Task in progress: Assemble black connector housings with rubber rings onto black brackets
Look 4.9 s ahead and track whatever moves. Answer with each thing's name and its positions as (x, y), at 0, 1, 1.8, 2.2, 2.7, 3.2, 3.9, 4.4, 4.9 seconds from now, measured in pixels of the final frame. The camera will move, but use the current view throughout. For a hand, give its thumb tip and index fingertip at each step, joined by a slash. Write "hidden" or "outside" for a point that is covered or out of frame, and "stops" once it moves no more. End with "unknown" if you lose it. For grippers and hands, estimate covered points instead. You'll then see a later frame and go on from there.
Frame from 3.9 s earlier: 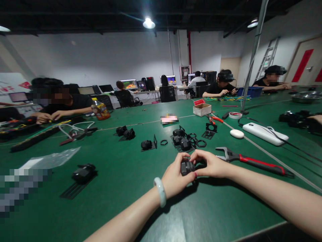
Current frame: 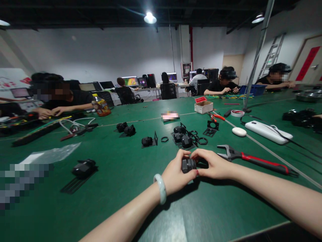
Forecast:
left hand: (196, 172)/(193, 157) (196, 175)/(192, 158) (197, 180)/(192, 158) stops

